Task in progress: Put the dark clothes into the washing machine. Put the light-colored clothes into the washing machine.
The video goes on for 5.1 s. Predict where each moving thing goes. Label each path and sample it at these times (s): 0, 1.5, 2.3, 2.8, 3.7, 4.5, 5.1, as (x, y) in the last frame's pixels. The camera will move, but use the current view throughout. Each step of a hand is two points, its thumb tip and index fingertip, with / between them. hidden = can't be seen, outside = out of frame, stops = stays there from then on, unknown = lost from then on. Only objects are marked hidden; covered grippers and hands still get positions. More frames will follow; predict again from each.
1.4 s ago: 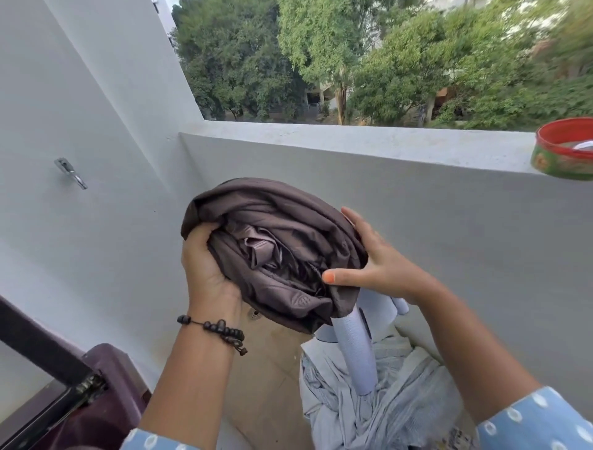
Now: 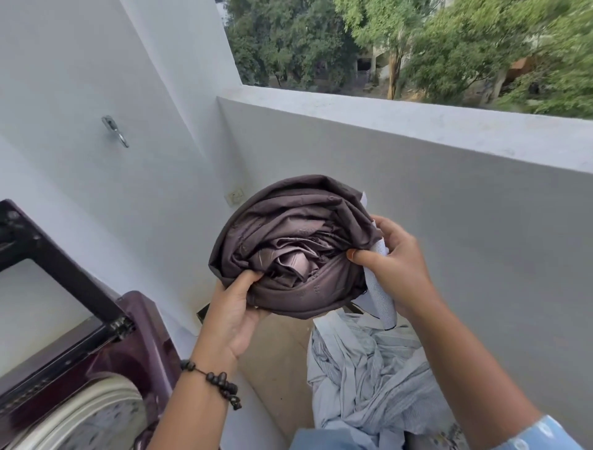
dark brown garment with pale trim: (295, 247) outside outside outside outside outside hidden
left hand: (268, 270)/(263, 251) outside outside outside outside/(28, 444) (213, 361)/(187, 326) (357, 366)/(342, 333)
right hand: (351, 256)/(351, 219) outside/(62, 421) outside/(109, 425) outside/(99, 434) outside/(80, 413) (230, 370)/(244, 325) (366, 382)/(381, 351)

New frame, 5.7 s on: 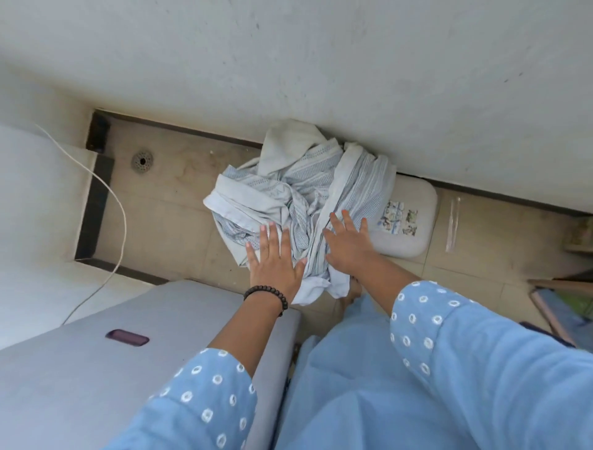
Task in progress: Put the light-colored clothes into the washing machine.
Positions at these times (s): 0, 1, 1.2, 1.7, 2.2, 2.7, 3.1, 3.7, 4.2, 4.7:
light grey-blue patterned cloth: (301, 199) (294, 201) (296, 208) (261, 244) (276, 263) (282, 346) (268, 276) (313, 225) (307, 372) (308, 269)
left hand: (302, 253)/(281, 224) (312, 241)/(298, 212) (295, 231)/(290, 224) unknown
right hand: (327, 251)/(325, 225) (299, 226)/(300, 228) (281, 222)/(304, 220) (355, 229)/(344, 216) unknown

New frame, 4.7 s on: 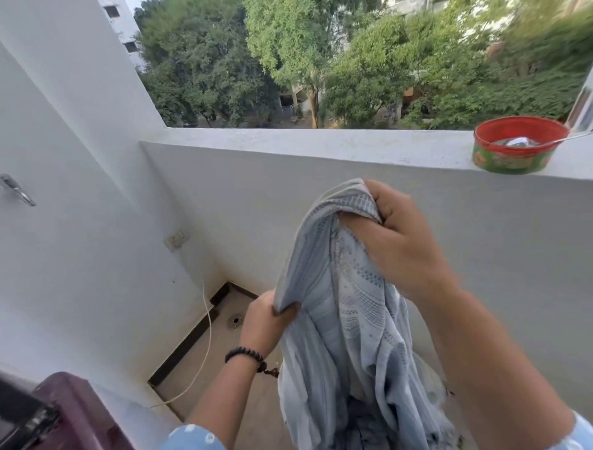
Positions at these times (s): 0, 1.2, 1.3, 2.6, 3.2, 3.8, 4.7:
light grey-blue patterned cloth: (352, 325) (349, 334) (348, 325) (351, 304) (327, 357) (347, 325) (319, 321)
left hand: (296, 304)/(289, 308) (275, 308)/(275, 318) (251, 331)/(255, 340) (208, 253)/(207, 253) (311, 243)/(285, 212) (251, 297)/(254, 299) (285, 265)/(280, 266)
right hand: (337, 211)/(322, 206) (356, 199)/(354, 214) (379, 177)/(373, 186) (391, 198)/(376, 188) (297, 235)/(292, 249) (362, 151)/(339, 164) (303, 214)/(312, 235)

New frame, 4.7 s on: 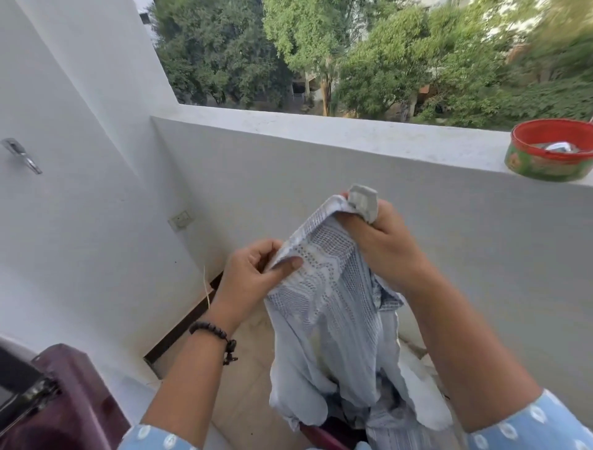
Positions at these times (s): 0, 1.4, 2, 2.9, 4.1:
light grey-blue patterned cloth: (338, 320) (348, 290) (326, 311) (347, 270) (347, 279)
left hand: (304, 257)/(299, 258) (250, 278)/(258, 286) (318, 243)/(322, 218) (259, 321)/(252, 346) (284, 283)/(280, 286)
right hand: (331, 206)/(337, 229) (366, 162)/(368, 168) (288, 248)/(297, 214) (356, 170)/(347, 154) (360, 169)/(353, 152)

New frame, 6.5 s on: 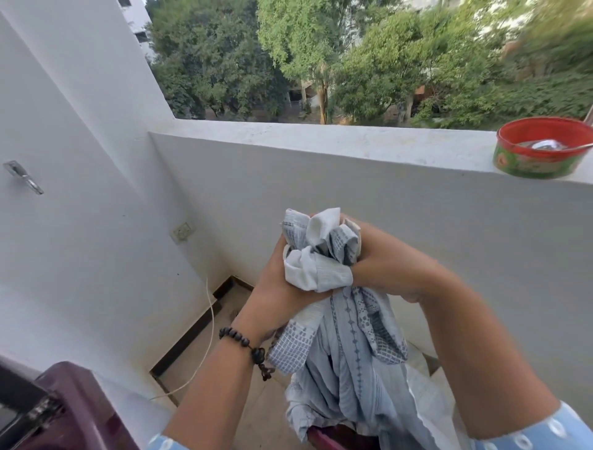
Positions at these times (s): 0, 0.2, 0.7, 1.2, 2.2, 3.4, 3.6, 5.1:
light grey-blue patterned cloth: (338, 325) (328, 314) (326, 321) (290, 288) (330, 316) (301, 266) (318, 261) (323, 271)
left hand: (347, 289)/(312, 232) (307, 273)/(292, 250) (319, 252)/(308, 239) (285, 228)/(287, 223) (319, 298)/(318, 223) (254, 206)/(281, 203) (278, 232)/(263, 218) (296, 279)/(246, 206)
right hand: (308, 275)/(300, 237) (349, 231)/(348, 206) (316, 223)/(314, 191) (274, 302)/(296, 223) (328, 303)/(319, 252) (285, 279)/(300, 231) (321, 258)/(323, 225) (335, 269)/(331, 229)

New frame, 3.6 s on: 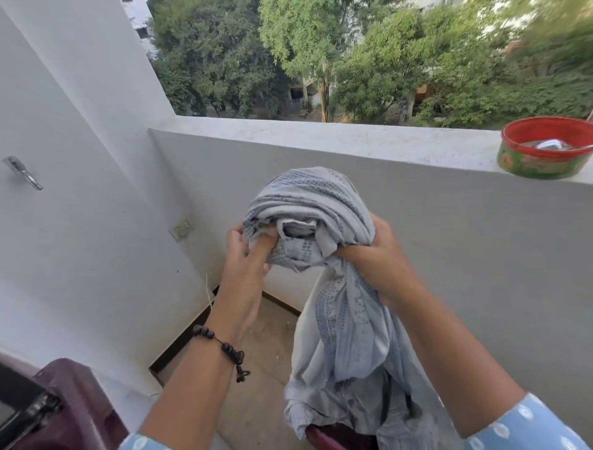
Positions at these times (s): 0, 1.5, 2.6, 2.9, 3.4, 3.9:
light grey-blue patterned cloth: (320, 255) (324, 265) (305, 237) (306, 235) (287, 290) (270, 255)
left hand: (279, 225)/(263, 212) (297, 272)/(247, 198) (283, 204)/(242, 174) (286, 227)/(234, 163) (283, 281)/(260, 218) (228, 224)/(195, 198)
right hand: (322, 252)/(324, 219) (337, 263)/(332, 223) (307, 260)/(313, 191) (311, 240)/(318, 179) (283, 284)/(259, 207) (300, 277)/(296, 226)

